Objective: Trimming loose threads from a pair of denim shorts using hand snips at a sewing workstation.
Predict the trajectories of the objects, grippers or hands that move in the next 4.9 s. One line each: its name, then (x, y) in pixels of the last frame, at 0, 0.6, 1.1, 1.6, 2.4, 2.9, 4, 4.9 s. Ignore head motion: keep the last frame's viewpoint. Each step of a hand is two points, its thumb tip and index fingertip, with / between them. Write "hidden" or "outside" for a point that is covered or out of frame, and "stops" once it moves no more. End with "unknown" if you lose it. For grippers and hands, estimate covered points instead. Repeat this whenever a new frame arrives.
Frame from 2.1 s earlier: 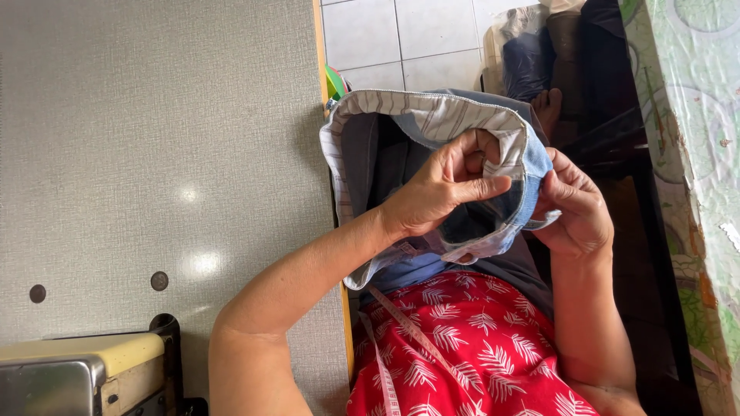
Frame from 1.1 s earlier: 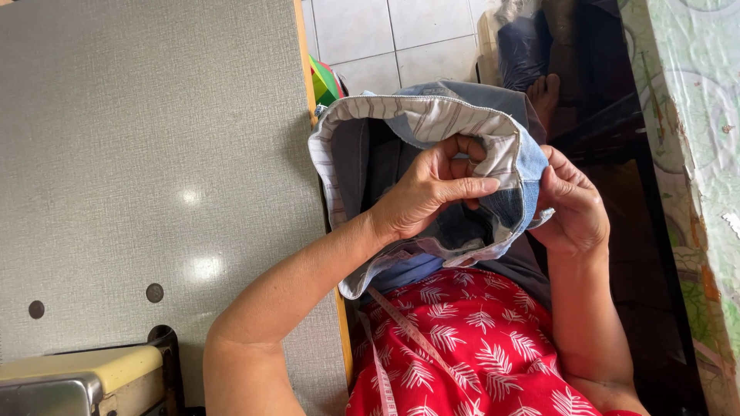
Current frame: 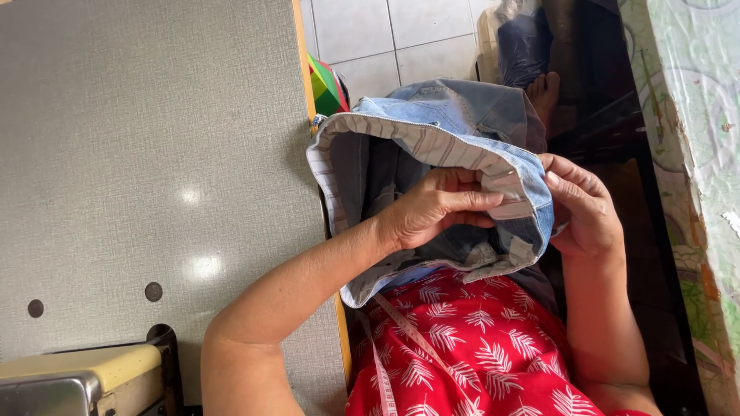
light blue denim shorts: (430, 159) (443, 162) (444, 168) (435, 185) (471, 155) (462, 162) (463, 175) (459, 174)
left hand: (496, 201)/(510, 186) (496, 202)/(494, 196) (480, 236)/(475, 236) (368, 117)/(386, 122) (388, 13)/outside (382, 49)/(381, 46) (380, 104)/(377, 94) (362, 100)/(365, 98)
right hand: (548, 177)/(530, 167) (556, 178)/(542, 171) (554, 186)/(541, 175) (534, 250)/(538, 177) (600, 193)/(589, 150) (553, 172)/(548, 157) (576, 171)/(574, 166) (567, 165)/(562, 169)

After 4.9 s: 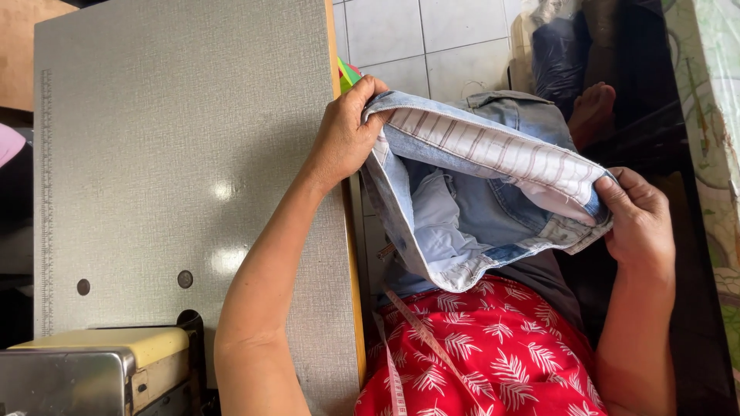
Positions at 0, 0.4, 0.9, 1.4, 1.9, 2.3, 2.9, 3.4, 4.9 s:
light blue denim shorts: (483, 183) (478, 185) (477, 184) (461, 176) (455, 170) (456, 168) (457, 168) (458, 167) (470, 174)
left hand: (389, 107)/(392, 104) (375, 117)/(387, 100) (375, 116)/(386, 99) (352, 142)/(383, 130) (340, 142)/(376, 136) (331, 156)/(359, 148) (439, 226)/(422, 200) (398, 204)/(416, 222) (436, 215)/(452, 200)
right hand: (600, 178)/(595, 182) (594, 182)/(588, 184) (596, 189)/(594, 185) (554, 253)/(569, 238) (489, 271)/(495, 236) (488, 272)/(501, 271) (493, 270)/(494, 262) (497, 271)/(494, 258) (513, 264)/(519, 259)

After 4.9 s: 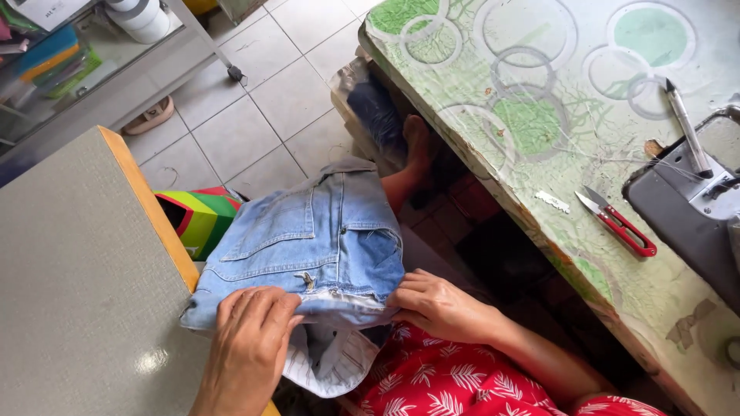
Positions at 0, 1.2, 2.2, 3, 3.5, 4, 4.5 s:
light blue denim shorts: (310, 266) (348, 232) (340, 174) (367, 161) (311, 200) (344, 192) (369, 158)
left hand: (296, 319)/(299, 302) (270, 296)/(209, 281) (193, 105)/(182, 44) unknown
right hand: (389, 317)/(392, 310) (411, 157)/(406, 152) (462, 153)/(468, 147) (496, 149)/(490, 145) (374, 296)/(342, 239) (379, 233)/(366, 197) (407, 158)/(423, 140)

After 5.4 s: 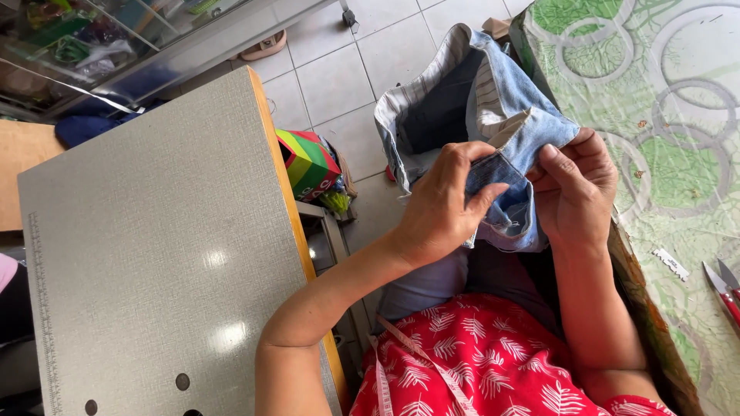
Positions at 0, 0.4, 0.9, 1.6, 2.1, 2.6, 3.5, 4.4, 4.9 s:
light blue denim shorts: (486, 133) (474, 130) (466, 135) (483, 142) (481, 143) (471, 135) (446, 136) stops
red-handled thread snips: (726, 295) (726, 295) (726, 295) (726, 295) (735, 293) (634, 259) (472, 204) (466, 203) (465, 204)
left hand: (505, 189)/(488, 152) (500, 188)/(482, 147) (483, 185)/(483, 163) (497, 195)/(498, 187) (491, 198)/(492, 186) (481, 192)/(484, 177) (442, 204)/(440, 190) stops
right hand: (546, 150)/(563, 144) (525, 156)/(541, 144) (512, 178)/(525, 166) (566, 223)/(565, 217) (736, 307)/outside (723, 311)/(713, 307) (461, 207)/(462, 198) (455, 205)/(451, 197) (453, 205)/(449, 195)

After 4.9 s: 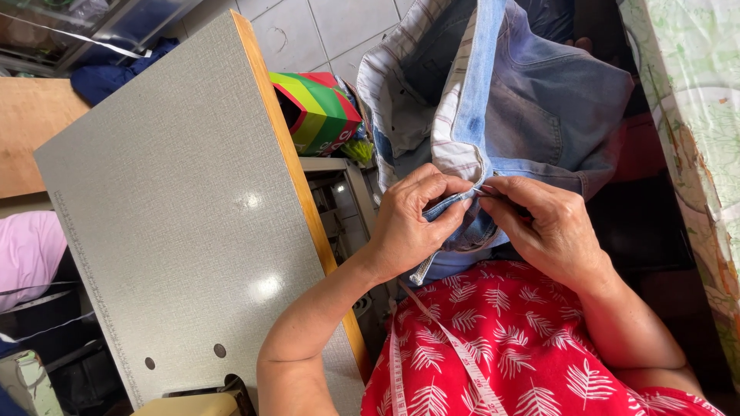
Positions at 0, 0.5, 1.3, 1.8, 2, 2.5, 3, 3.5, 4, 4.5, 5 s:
red-handled thread snips: (502, 199) (497, 198) (505, 204) (503, 204) (504, 205) (506, 232) (504, 211) (500, 208) (505, 211) (502, 211) hidden
left hand: (467, 200)/(472, 185) (468, 199)/(472, 182) (470, 203)/(475, 189) (469, 203)/(475, 189) (471, 203)/(476, 189) (472, 202)/(476, 189) (472, 207)/(475, 196) (472, 209)/(475, 199) (473, 210)/(476, 196) (470, 207)/(476, 196) (477, 213)/(481, 198)
right hand: (487, 199)/(482, 186) (481, 200)/(481, 195) (489, 201)/(489, 187) (489, 202)/(488, 187) (488, 202)/(488, 187) (488, 203)/(482, 210) (485, 205)/(487, 200) (488, 204)/(492, 206) (490, 208)/(490, 198) (490, 205)/(489, 196) (494, 199)/(490, 211)

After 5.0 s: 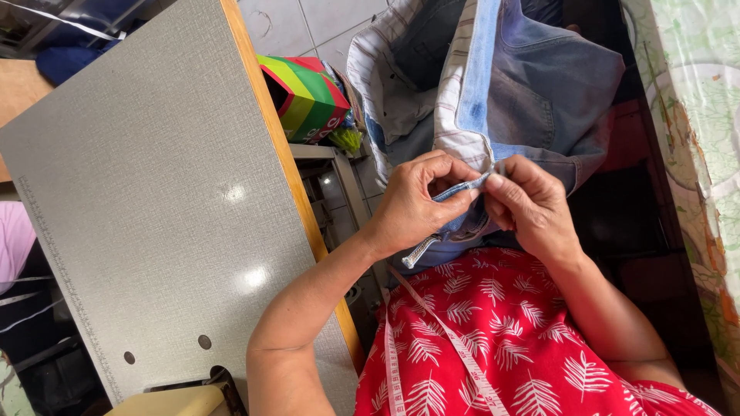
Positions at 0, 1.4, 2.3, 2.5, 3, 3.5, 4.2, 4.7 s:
right hand: (490, 179)/(485, 192) (485, 190)/(488, 190) (496, 190)/(499, 187) (496, 191)/(496, 185) (490, 187)/(494, 182) (505, 187)/(507, 197) (495, 190)/(497, 185) (497, 188)/(494, 202)

